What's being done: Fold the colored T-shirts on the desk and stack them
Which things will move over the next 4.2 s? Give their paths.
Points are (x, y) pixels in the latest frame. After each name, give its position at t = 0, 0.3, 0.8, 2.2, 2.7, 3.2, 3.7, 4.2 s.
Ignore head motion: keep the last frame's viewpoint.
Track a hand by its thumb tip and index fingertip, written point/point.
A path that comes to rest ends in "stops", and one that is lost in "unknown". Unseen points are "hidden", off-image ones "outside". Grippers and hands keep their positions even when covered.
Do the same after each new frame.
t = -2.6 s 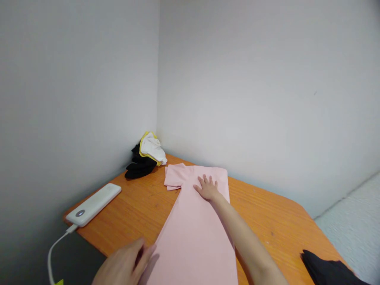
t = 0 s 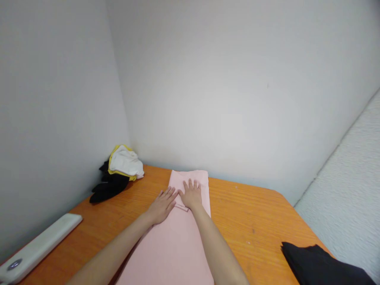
pink T-shirt: (176, 234) (175, 257) (175, 257) outside outside outside (185, 258) (232, 259)
left hand: (175, 202)/(179, 192) (164, 203)/(162, 188) outside outside unknown
right hand: (179, 189)/(185, 181) (186, 202)/(190, 190) outside outside unknown

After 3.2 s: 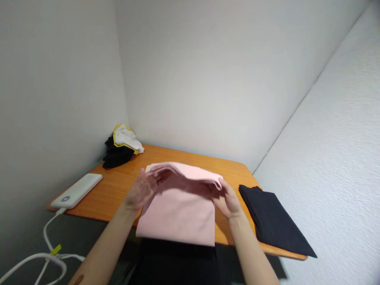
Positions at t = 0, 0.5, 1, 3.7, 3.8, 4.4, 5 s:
pink T-shirt: (180, 199) (183, 194) (210, 181) (238, 258) stops
white T-shirt: (128, 139) (128, 139) (128, 139) (168, 189) (174, 197) (173, 200) (185, 208)
left hand: (148, 167)/(167, 168) (165, 184)/(160, 191) (203, 169)/(196, 167) (155, 176)/(159, 179) (167, 180)/(169, 184) (195, 200)/(192, 207) (172, 189)/(172, 191)
right hand: (219, 182)/(206, 178) (201, 208)/(205, 209) (238, 179)/(239, 181) unknown

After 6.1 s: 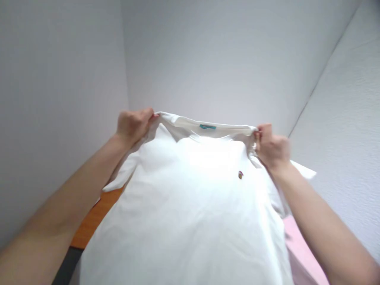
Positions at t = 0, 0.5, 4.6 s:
left hand: (154, 118)/(148, 119) (178, 169)/(175, 164) (146, 205)/(144, 221)
right hand: (257, 134)/(259, 131) (219, 176)/(220, 169) (176, 169)/(182, 160)

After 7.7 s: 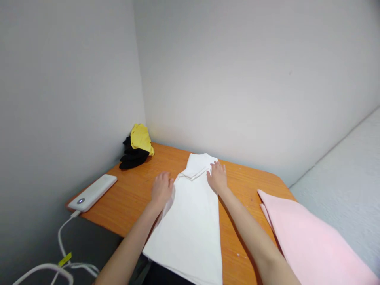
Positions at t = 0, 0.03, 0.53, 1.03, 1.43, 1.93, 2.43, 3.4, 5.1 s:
white T-shirt: (190, 218) (190, 218) (190, 215) (193, 247) (200, 202) (200, 202) (200, 236) outside hidden
left hand: (172, 179)/(171, 175) (167, 181)/(166, 178) (156, 238)/(150, 245) (142, 265)/(144, 257) (189, 184)/(187, 170) (200, 216)/(199, 199) unknown
right hand: (210, 171)/(212, 165) (211, 173)/(213, 169) (215, 271)/outside outside (242, 203)/(231, 205) (207, 232)/(214, 212) (231, 253)/(247, 245) outside unknown

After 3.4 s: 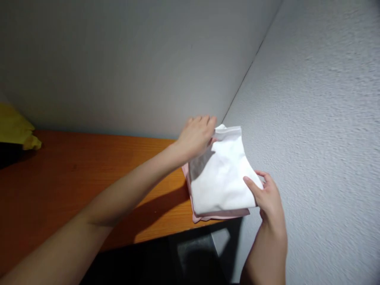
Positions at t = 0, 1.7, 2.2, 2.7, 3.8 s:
white T-shirt: (221, 173) hidden hidden (190, 201) (190, 201)
yellow T-shirt: (15, 128) outside (36, 131) (119, 193) (133, 236)
left hand: (213, 140)/(211, 131) outside (61, 136)/(59, 134) (124, 232)/(131, 221) (111, 203)/(110, 204)

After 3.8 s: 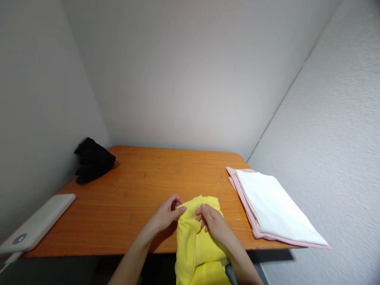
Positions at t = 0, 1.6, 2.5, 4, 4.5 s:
yellow T-shirt: (199, 241) (149, 205) (177, 186) (176, 203) (164, 207)
left hand: (186, 207)/(182, 207) (34, 70)/(30, 52) (164, 163)/(160, 158) unknown

